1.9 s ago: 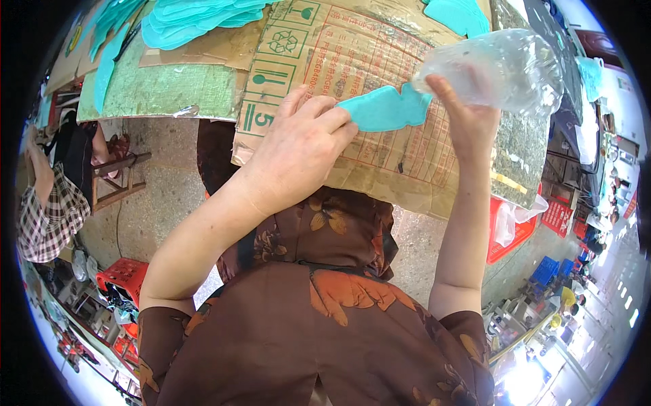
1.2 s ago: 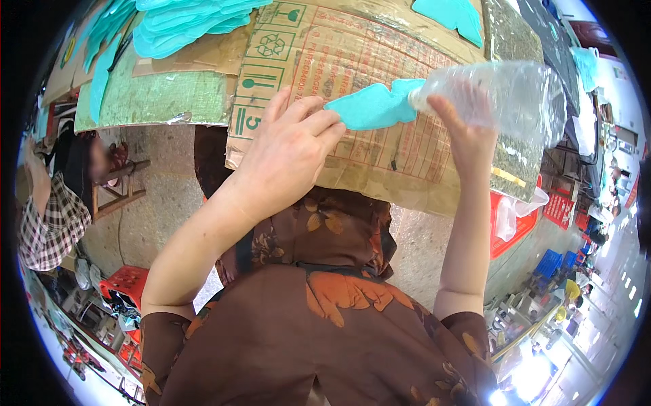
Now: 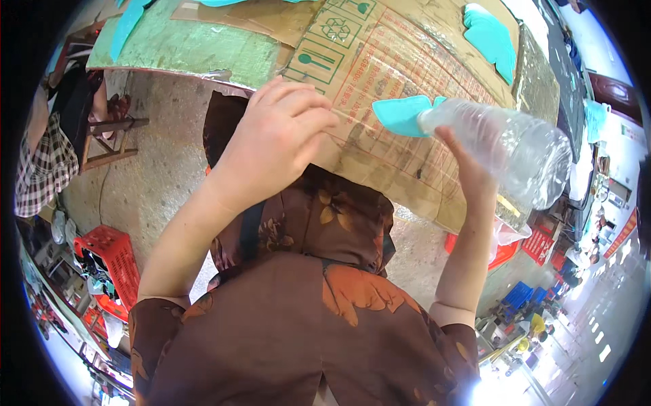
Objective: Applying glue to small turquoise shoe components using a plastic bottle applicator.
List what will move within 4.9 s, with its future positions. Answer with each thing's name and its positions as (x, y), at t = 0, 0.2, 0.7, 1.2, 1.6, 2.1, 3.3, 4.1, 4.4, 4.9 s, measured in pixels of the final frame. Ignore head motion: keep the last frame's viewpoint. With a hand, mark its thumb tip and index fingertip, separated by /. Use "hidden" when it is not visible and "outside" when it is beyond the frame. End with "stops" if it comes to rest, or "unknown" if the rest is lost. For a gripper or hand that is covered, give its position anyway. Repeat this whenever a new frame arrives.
clear plastic glue bottle: (500, 145) (478, 153) (492, 144) (466, 161) (499, 171) (490, 154) (506, 100) (495, 143) (500, 131) (523, 102)
left hand: (320, 135)/(333, 125) (317, 131)/(330, 121) (305, 126)/(315, 113) (317, 132)/(322, 120) (311, 124)/(316, 114) (319, 129)/(327, 118) (333, 143)/(338, 132) (338, 132)/(342, 117) (367, 115)/(361, 102) (368, 118)/(362, 103)
right hand: (429, 126)/(449, 109) (413, 131)/(441, 110) (419, 130)/(446, 107) (407, 128)/(425, 96) (443, 145)/(464, 125) (421, 132)/(447, 115) (446, 102)/(463, 91) (426, 138)/(447, 121) (442, 119)/(464, 106) (465, 103)/(478, 95)

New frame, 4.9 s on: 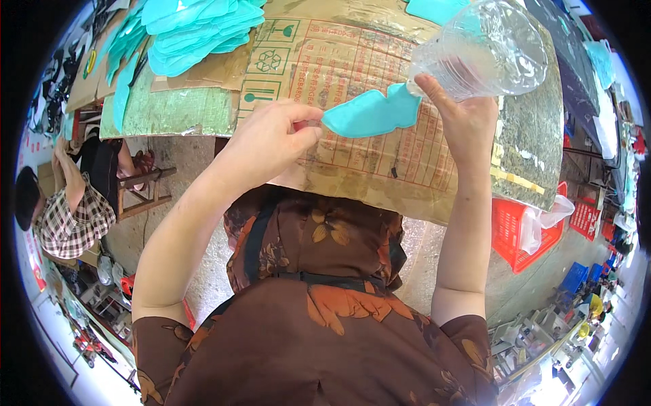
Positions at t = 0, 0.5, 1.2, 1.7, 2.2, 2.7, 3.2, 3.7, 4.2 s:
clear plastic glue bottle: (482, 53) (476, 48) (532, 85) (531, 139) (472, 122) (552, 158) (552, 163) (548, 172) (544, 158)
notched turquoise shoe piece: (373, 113) (373, 113) (373, 113) (373, 111) (366, 112) (376, 110) (428, 77) (211, 1) (187, 2)
left hand: (317, 132)/(316, 119) (318, 133)/(313, 116) (312, 122)/(308, 112) (315, 124)/(315, 111) (322, 120)/(318, 111) (330, 107)/(321, 113) (398, 57)/(383, 59) outside (149, 8)/(148, 6)
right hand: (414, 82)/(433, 67) (420, 78)/(436, 64) (464, 79)/(480, 67) (459, 113)/(482, 99) (428, 132)/(448, 102) (519, 132)/(528, 125) (531, 137)/(536, 131) (528, 143)/(533, 137) (525, 138)/(530, 134)

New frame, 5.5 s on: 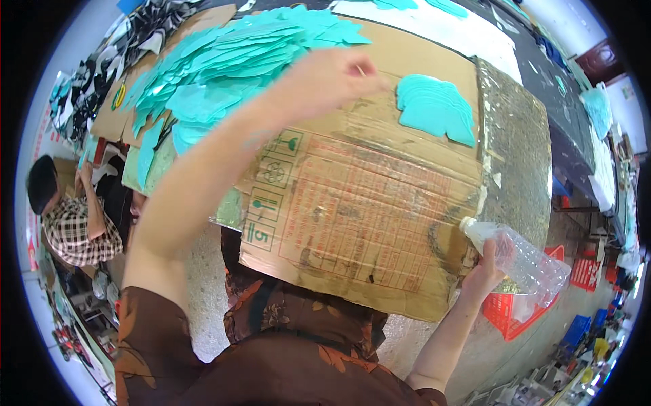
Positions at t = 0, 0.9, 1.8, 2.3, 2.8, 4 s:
clear plastic glue bottle: (517, 260) (522, 254) (468, 251) (469, 268) (481, 266) (453, 233)
notched turquoise shoe piece: (436, 115) (376, 233) (368, 243) stops
left hand: (387, 87)/(366, 83) (354, 222)/(338, 221) (333, 260)/(337, 251) (332, 261)/(334, 253) (322, 262)/(329, 253) (323, 270)/(332, 259)
right hand: (490, 240)/(506, 233) (499, 234)/(513, 226) (407, 236)/(432, 218) (410, 253)/(439, 236) (422, 256)/(447, 239) (392, 232)/(416, 217)

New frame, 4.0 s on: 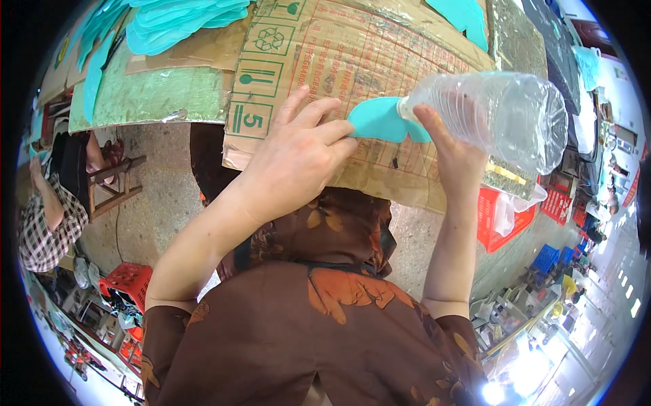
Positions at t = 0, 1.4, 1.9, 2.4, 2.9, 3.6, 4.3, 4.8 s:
clear plastic glue bottle: (490, 115) (457, 140) (467, 162) (473, 172) (491, 165) (465, 126) (482, 129) (439, 155)
left hand: (337, 158)/(347, 143) (301, 157)/(307, 139) (286, 156)/(291, 137) (302, 158)/(306, 140) (306, 165)/(311, 146) (309, 178)/(313, 161) stops
right hand: (423, 108)/(446, 96) (383, 123)/(410, 101) (426, 133)/(419, 113) (408, 154)/(433, 135) (420, 144)/(449, 130) (370, 118)/(410, 94) (399, 125)/(427, 100) (380, 142)/(408, 119)

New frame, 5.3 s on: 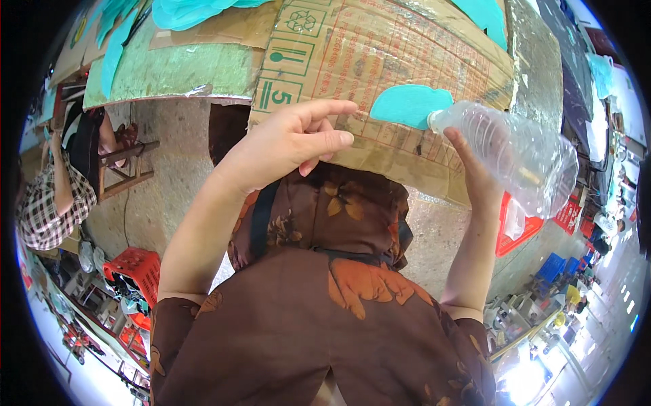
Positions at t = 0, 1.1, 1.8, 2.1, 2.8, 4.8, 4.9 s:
clear plastic glue bottle: (509, 153) (520, 98) (518, 136) (523, 135) (523, 112) (534, 165) (526, 156)
left hand: (353, 141)/(358, 113) (386, 154)/(369, 119) (385, 142)/(368, 114) (383, 141)/(365, 114) (383, 139)/(364, 114) (364, 135)/(370, 133) (365, 136)/(371, 133)
right hand: (441, 133)/(466, 115) (453, 94)/(471, 87) (460, 123)/(479, 116) (464, 125)/(483, 116) (469, 109)/(486, 99) (485, 130)/(508, 121) (477, 127)/(499, 116)

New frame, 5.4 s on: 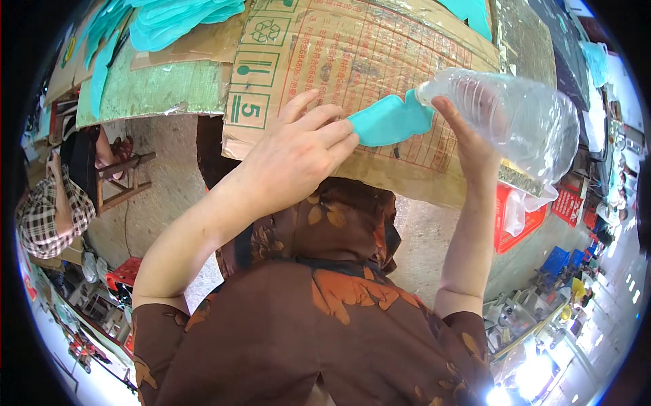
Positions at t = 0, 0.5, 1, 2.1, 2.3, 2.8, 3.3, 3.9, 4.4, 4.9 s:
clear plastic glue bottle: (506, 117) (493, 155) (512, 130) (501, 137) (511, 105) (507, 95) (515, 87) (502, 78) (505, 146) (456, 176)
notched turquoise shoe piece: (391, 121) (386, 118) (393, 119) (389, 118) (394, 119) (393, 117) (392, 118) (392, 118) (388, 118) (375, 114)
left hand: (332, 154)/(350, 137) (328, 154)/(346, 135) (331, 155)/(349, 137) (333, 155)/(351, 137) (334, 155)/(350, 136) (334, 157)/(352, 137) (335, 154)/(352, 135) (336, 156)/(350, 136) (326, 161)/(343, 142) (325, 168)/(342, 148)
right hand: (430, 108)/(453, 87) (438, 129)/(451, 106) (444, 120)/(464, 99) (437, 123)/(456, 99) (444, 98)/(467, 83) (467, 87)/(490, 82) (480, 84)/(488, 77) (441, 86)/(461, 75) (435, 135)/(457, 112) (409, 135)/(425, 115)

